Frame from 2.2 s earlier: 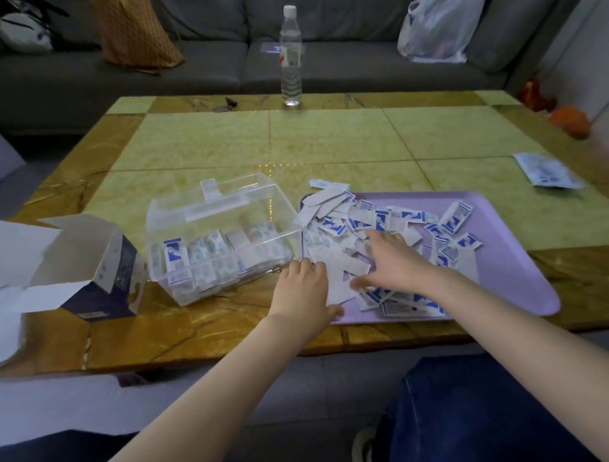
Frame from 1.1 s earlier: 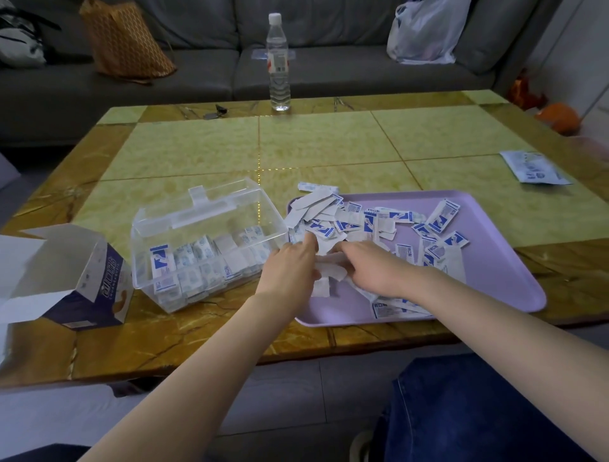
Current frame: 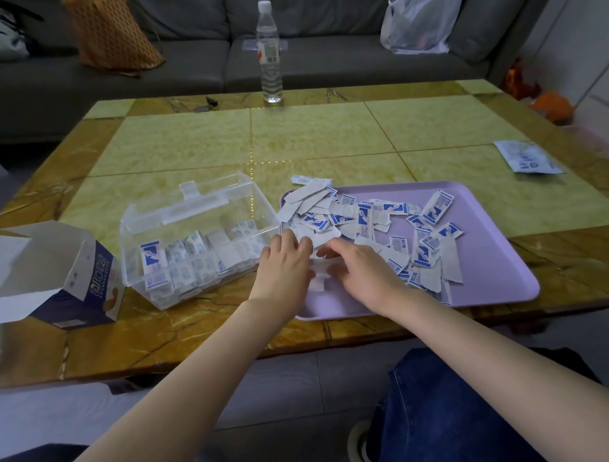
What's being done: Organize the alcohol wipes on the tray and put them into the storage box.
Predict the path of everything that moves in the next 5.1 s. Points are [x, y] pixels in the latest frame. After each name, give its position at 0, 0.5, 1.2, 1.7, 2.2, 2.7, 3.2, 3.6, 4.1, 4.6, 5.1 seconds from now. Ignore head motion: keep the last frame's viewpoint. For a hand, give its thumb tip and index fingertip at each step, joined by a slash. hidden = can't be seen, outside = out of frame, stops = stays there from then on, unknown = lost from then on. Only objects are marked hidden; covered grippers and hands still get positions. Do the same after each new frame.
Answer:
clear plastic storage box: [200, 243] [200, 243] [200, 243] [200, 243] [200, 243] [188, 240] [188, 239] [188, 239] [187, 238] stops
white stack of alcohol wipes: [322, 264] [322, 268] [316, 274] [292, 240] [180, 217] [200, 229] [199, 243] [198, 244] [197, 244] [187, 246] [187, 246]
left hand: [313, 261]/[307, 239] [317, 270]/[312, 253] [300, 275]/[304, 273] [287, 222]/[281, 229] [182, 195]/[179, 192] [185, 257]/[178, 261] [184, 260]/[175, 259] stops
right hand: [333, 263]/[318, 251] [330, 276]/[314, 252] [338, 269]/[319, 261] [312, 242]/[308, 255] [199, 210]/[201, 211] [236, 219]/[230, 222] [227, 239]/[227, 240] [215, 236]/[228, 241] [213, 232]/[225, 237] [228, 226]/[234, 229] [235, 221]/[240, 216]

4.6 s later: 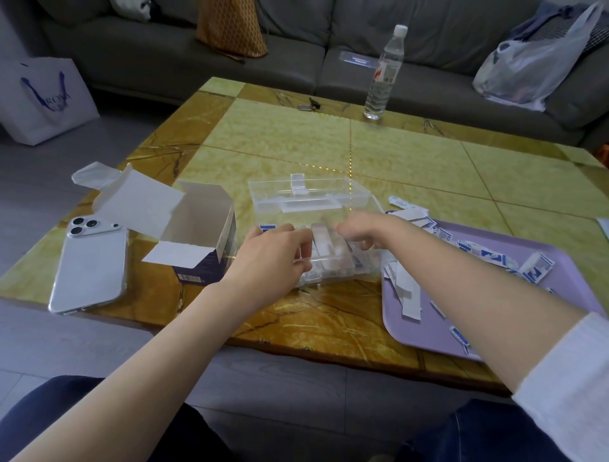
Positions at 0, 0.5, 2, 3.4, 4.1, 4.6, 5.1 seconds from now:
left hand: [315, 252]/[310, 252] [315, 253]/[309, 252] [315, 253]/[310, 253] [315, 254]/[309, 252] [366, 235]/[370, 226] [419, 296]/[417, 261] [422, 282]/[407, 262]
right hand: [339, 229]/[338, 233] [347, 226]/[345, 222] [367, 233]/[362, 236] [323, 210]/[328, 235] [409, 204]/[404, 201] [443, 270]/[458, 239] [453, 265]/[448, 243]

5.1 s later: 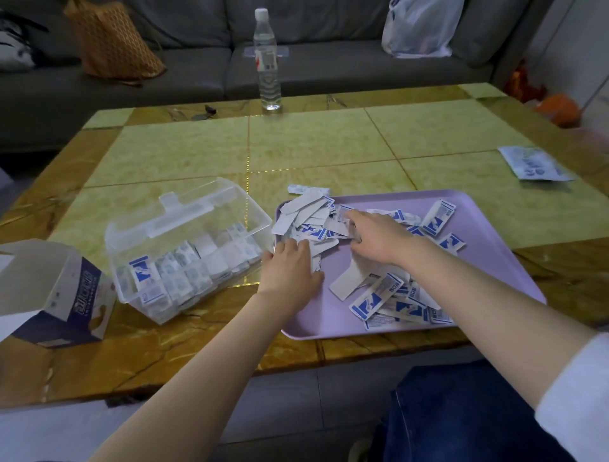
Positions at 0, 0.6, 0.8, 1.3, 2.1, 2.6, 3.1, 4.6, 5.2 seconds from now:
blue and white stack of alcohol wipes: [324, 241] [320, 230] [322, 227] [326, 254] [315, 225] [330, 251] [317, 259] [332, 274] [327, 275]
left hand: [320, 267]/[305, 251] [294, 238]/[297, 234] [297, 236]/[311, 229] [305, 258]/[305, 263] [287, 229]/[285, 232] [313, 267]/[312, 266] [308, 248]/[315, 269] [328, 281]/[319, 264] [316, 277]/[310, 272]
right hand: [352, 239]/[346, 218] [337, 242]/[325, 212] [326, 239]/[311, 211] [339, 266]/[334, 243] [331, 253]/[339, 210] [345, 256]/[336, 227] [331, 269]/[316, 249] [338, 276]/[328, 250] [331, 307]/[333, 262]

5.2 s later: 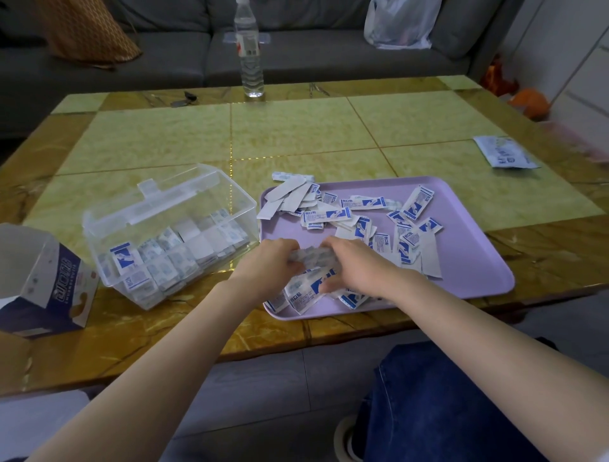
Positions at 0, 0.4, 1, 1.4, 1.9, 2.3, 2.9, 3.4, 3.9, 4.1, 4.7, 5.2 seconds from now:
blue and white stack of alcohol wipes: [312, 258] [302, 241] [313, 266] [314, 250] [306, 262] [302, 262] [303, 264] [311, 262] [299, 265] [289, 248] [200, 220] [144, 208]
left hand: [302, 261]/[296, 257] [277, 233]/[274, 243] [303, 275]/[294, 273] [303, 249]/[297, 242] [292, 258]/[292, 241] [274, 265]/[284, 257] [293, 261]/[292, 247] [288, 264]/[291, 254] [283, 269]/[276, 259] [267, 240]/[267, 240] [172, 208]/[183, 206] [98, 233]/[92, 201]
right hand: [316, 289]/[317, 246] [321, 275]/[322, 252] [316, 261]/[313, 253] [319, 246]/[319, 244] [312, 255]/[308, 253] [318, 262]/[305, 247] [319, 257]/[294, 230] [319, 249]/[307, 246] [313, 251]/[300, 249] [301, 246]/[290, 237] [201, 213]/[197, 223] [151, 204]/[171, 217]

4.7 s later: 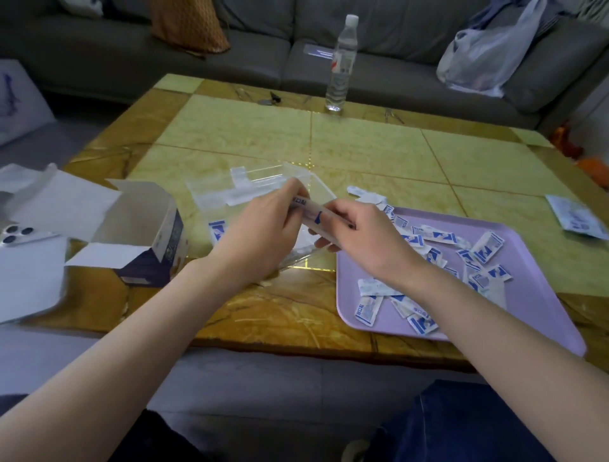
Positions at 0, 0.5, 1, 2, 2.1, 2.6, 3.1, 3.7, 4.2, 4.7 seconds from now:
blue and white stack of alcohol wipes: [318, 217] [269, 195] [246, 224] [245, 234] stops
left hand: [298, 202]/[305, 201] [223, 208]/[223, 178] [212, 227]/[208, 207] [212, 227]/[207, 210] [213, 227]/[207, 211] [212, 227]/[208, 208] [212, 229]/[208, 210] [210, 231]/[208, 212] [325, 244]/[345, 231] [349, 253]/[356, 235]
right hand: [318, 211]/[309, 219] [271, 192]/[284, 208] [246, 229]/[250, 227] [253, 220]/[256, 231] [255, 220]/[249, 228] [253, 224]/[255, 237] [259, 214]/[255, 225] [274, 217]/[269, 223] [365, 220]/[358, 215] [393, 243]/[393, 234]

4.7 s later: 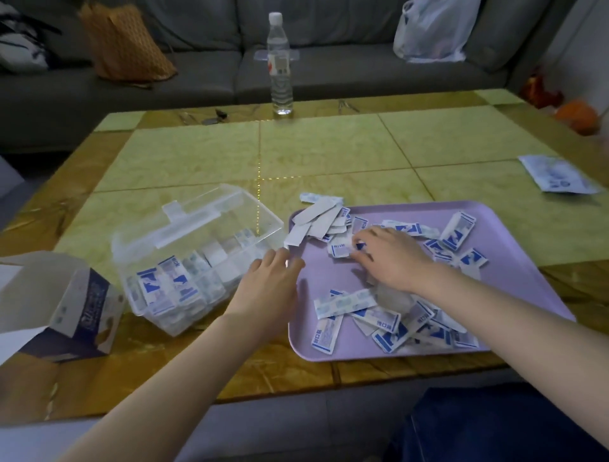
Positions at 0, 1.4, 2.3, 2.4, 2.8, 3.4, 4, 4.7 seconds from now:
clear plastic storage box: [200, 259] [187, 247] stops
loose bunch of alcohol wipes: [318, 217] [337, 220] [344, 256] [348, 252] [340, 227] [324, 245] [318, 237] [333, 252]
left hand: [298, 273]/[306, 251] [330, 230]/[325, 223] [335, 282]/[336, 257] [336, 271]/[335, 254] [318, 209]/[317, 224] [309, 248]/[318, 244] [300, 235]/[303, 237] [317, 253]/[312, 260]
right hand: [350, 249]/[352, 238] [335, 212]/[347, 219] [371, 242]/[373, 253] [357, 241]/[356, 235] [360, 225]/[358, 205] [325, 252]/[335, 245] [328, 240]/[327, 231] [340, 259]/[346, 256]

